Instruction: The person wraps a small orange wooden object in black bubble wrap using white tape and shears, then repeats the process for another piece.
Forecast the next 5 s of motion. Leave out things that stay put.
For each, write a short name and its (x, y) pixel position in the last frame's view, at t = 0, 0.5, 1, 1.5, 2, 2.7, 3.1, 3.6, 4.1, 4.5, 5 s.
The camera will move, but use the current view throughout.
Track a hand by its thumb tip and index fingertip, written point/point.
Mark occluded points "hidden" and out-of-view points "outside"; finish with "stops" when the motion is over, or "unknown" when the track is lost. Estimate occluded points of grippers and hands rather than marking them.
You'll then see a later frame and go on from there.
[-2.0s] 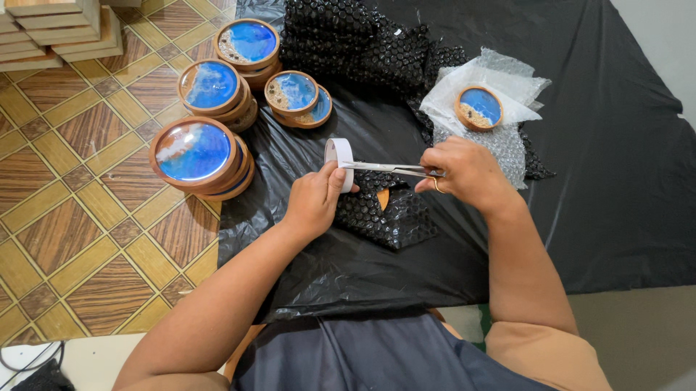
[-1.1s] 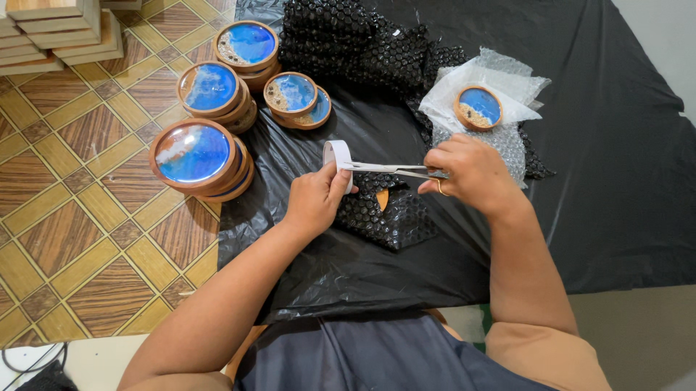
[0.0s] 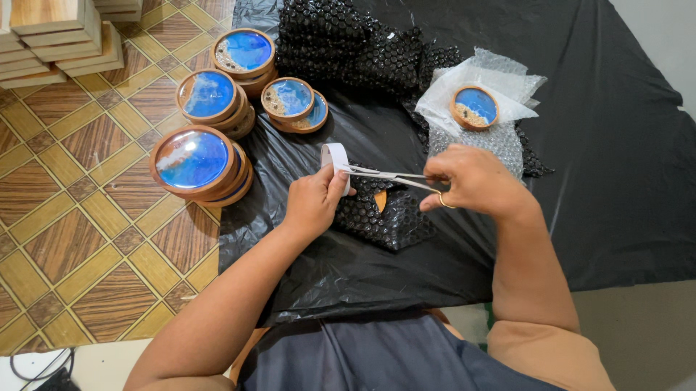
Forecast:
white tape roll: (335, 167) (334, 167) (334, 167) (335, 168) (334, 168) (334, 168) (334, 168) (333, 169) (270, 151) (283, 161) (296, 157)
steel shears with gold handles: (393, 177) (393, 173) (383, 172) (381, 173) (381, 172) (380, 172) (389, 170) (353, 159) stops
wooden piece in black bubble wrap: (380, 213) (380, 213) (380, 213) (380, 213) (380, 213) (380, 213) (380, 213) (365, 217) (357, 206) stops
left hand: (349, 170)/(343, 184) (342, 168)/(349, 173) (344, 171)/(342, 184) (345, 173)/(342, 184) (343, 170)/(343, 183) (347, 172)/(341, 186) (345, 170)/(347, 179) (341, 173)/(343, 175) (305, 170)/(296, 165) (302, 168)/(294, 174) (299, 157)/(310, 170)
right hand: (419, 213)/(434, 184) (418, 211)/(430, 173) (404, 202)/(419, 170) (401, 196)/(417, 172) (400, 199)/(416, 168) (399, 192)/(419, 172) (401, 191)/(428, 178) (362, 192)/(378, 178) stops

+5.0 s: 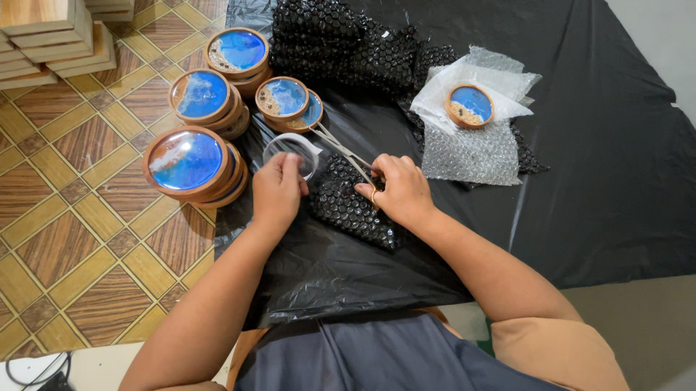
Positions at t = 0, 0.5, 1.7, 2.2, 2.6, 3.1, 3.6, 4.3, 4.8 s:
steel shears with gold handles: (347, 155) (341, 159) (338, 164) (352, 152) (381, 143) (381, 148) (372, 141) stops
wooden piece in black bubble wrap: (351, 206) (354, 205) (348, 200) (361, 214) stops
left hand: (294, 156)/(305, 170) (302, 161)/(305, 145) (296, 164)/(296, 165) (338, 184)/(342, 186) (345, 193)/(345, 194) (340, 189)/(341, 190) (337, 183)/(339, 181) (341, 183)/(339, 183) (344, 187)/(342, 184)
right hand: (359, 190)/(376, 175) (359, 185)/(377, 169) (360, 181)/(375, 159) (361, 182)/(385, 157) (386, 176)/(407, 151) (396, 176)/(401, 164) (370, 162)/(370, 169) (353, 175)/(348, 192) (352, 181)/(353, 190)

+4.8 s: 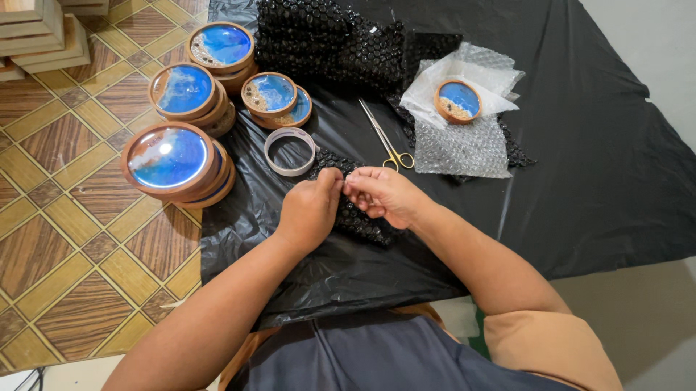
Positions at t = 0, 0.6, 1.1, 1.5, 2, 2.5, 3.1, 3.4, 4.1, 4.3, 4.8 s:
wooden piece in black bubble wrap: (356, 216) (356, 203) (355, 204) (357, 205) (359, 208) (359, 204) (369, 200) (371, 196) (374, 197) (366, 194) (354, 191)
left hand: (338, 184)/(336, 181) (333, 188)/(337, 186) (344, 196)/(345, 179) (346, 198)/(345, 179) (345, 198)/(345, 175) (345, 195)/(343, 173) (363, 214)/(364, 192) (367, 226)/(367, 190) (358, 237)/(363, 207) (343, 228)/(351, 208) (332, 246)/(339, 212)
right hand: (346, 178)/(348, 188) (353, 162)/(354, 163) (351, 165)/(359, 164) (346, 163)/(349, 164) (345, 167)/(356, 157) (362, 160)/(350, 156) (383, 171)/(381, 169) (389, 188)/(400, 182) (398, 178)/(383, 165) (399, 183)/(378, 178) (394, 206)/(372, 187)

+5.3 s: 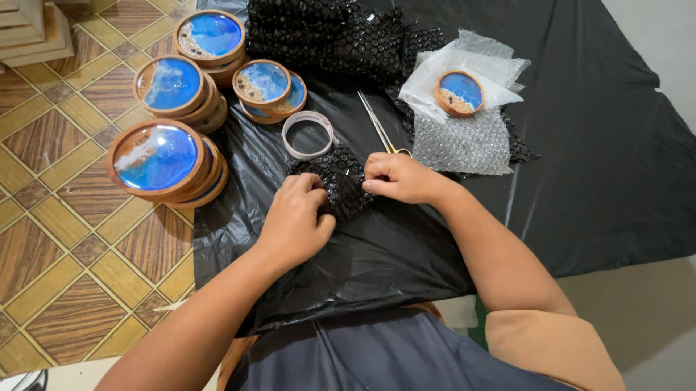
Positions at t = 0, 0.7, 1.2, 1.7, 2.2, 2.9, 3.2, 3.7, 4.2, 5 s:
white tape roll: (308, 135) (308, 135) (308, 135) (308, 135) (293, 143) (335, 163) (332, 163) (329, 164) stops
steel shears with gold handles: (381, 130) (381, 130) (381, 130) (381, 130) (381, 130) (381, 130) (384, 133) (378, 136) (375, 140) (366, 133)
wooden piece in black bubble wrap: (337, 185) (329, 187) (335, 190) (335, 205) (331, 202) (350, 204) stops
left hand: (326, 216)/(322, 213) (328, 201)/(311, 204) (327, 196)/(325, 178) (330, 187)/(329, 181) (308, 157)/(305, 162) (338, 181)/(329, 185) (335, 181)/(327, 187) (331, 182)/(326, 187) stops
right hand: (362, 186)/(374, 190) (347, 194)/(334, 182) (346, 198)/(334, 172) (348, 209)/(339, 188) (348, 208)/(337, 186) (347, 202)/(349, 188) (391, 163)/(399, 152) (397, 161)/(404, 158) (403, 159)/(406, 160) (392, 166)/(394, 157)

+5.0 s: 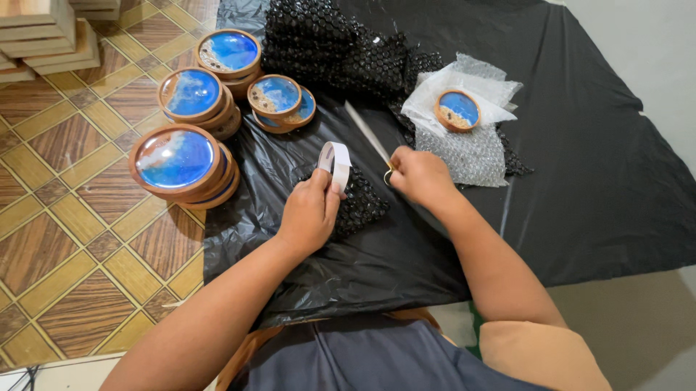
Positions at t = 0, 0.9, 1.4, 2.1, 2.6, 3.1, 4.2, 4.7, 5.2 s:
steel shears with gold handles: (373, 141) (378, 165) (377, 162) (381, 164) (386, 165) (390, 162) (393, 167) (395, 174) (395, 172)
left hand: (335, 185)/(333, 189) (333, 181)/(333, 186) (333, 182)/(333, 187) (335, 182)/(334, 187) (337, 183)/(334, 188) (337, 182)/(334, 189) (336, 184)/(338, 148) stops
right hand: (395, 175)/(397, 167) (410, 196)/(414, 160) (411, 192)/(416, 160) (414, 184)/(422, 166) (426, 184)/(429, 168) (428, 179)/(436, 170) (426, 196)/(430, 178) (425, 214)/(433, 190) (428, 217)/(434, 186)

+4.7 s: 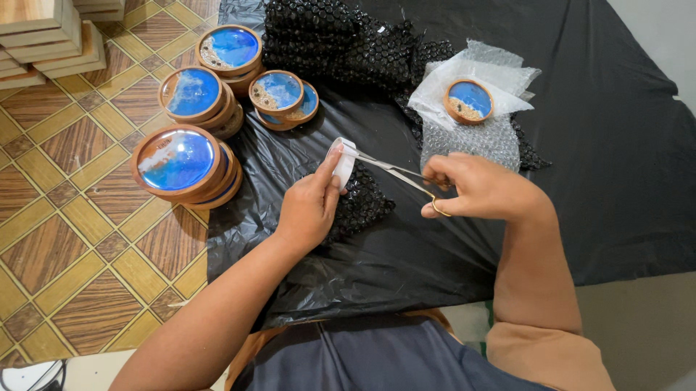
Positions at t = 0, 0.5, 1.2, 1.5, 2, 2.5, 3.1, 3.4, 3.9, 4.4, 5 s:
white tape roll: (341, 163) (341, 162) (337, 161) (336, 162) (337, 162) (341, 162) (340, 164) (330, 165) (276, 142) (270, 166) (270, 166)
steel shears with gold handles: (397, 172) (397, 170) (390, 169) (386, 163) (387, 158) (394, 157) (355, 140) (351, 149) (354, 151) (348, 152) (326, 168)
wooden piece in black bubble wrap: (358, 204) (358, 204) (358, 204) (358, 204) (358, 204) (358, 204) (358, 204) (344, 213) (336, 204) (341, 206) (332, 206)
left hand: (335, 181)/(340, 145) (336, 180)/(339, 146) (329, 174)/(329, 139) (328, 175)/(328, 139) (330, 176)/(330, 140) (334, 177)/(335, 143) (331, 177)/(332, 143) (324, 175)/(324, 142) (288, 152)/(292, 134) (312, 166)/(319, 158) (283, 155)/(285, 159)
right hand: (429, 213)/(437, 188) (432, 217)/(438, 183) (426, 212)/(426, 176) (420, 204)/(422, 171) (426, 195)/(428, 169) (431, 182)/(443, 173) (356, 194)/(375, 167) (352, 194)/(373, 169) (353, 193)/(373, 172) (352, 195)/(374, 170) (351, 191)/(367, 170)

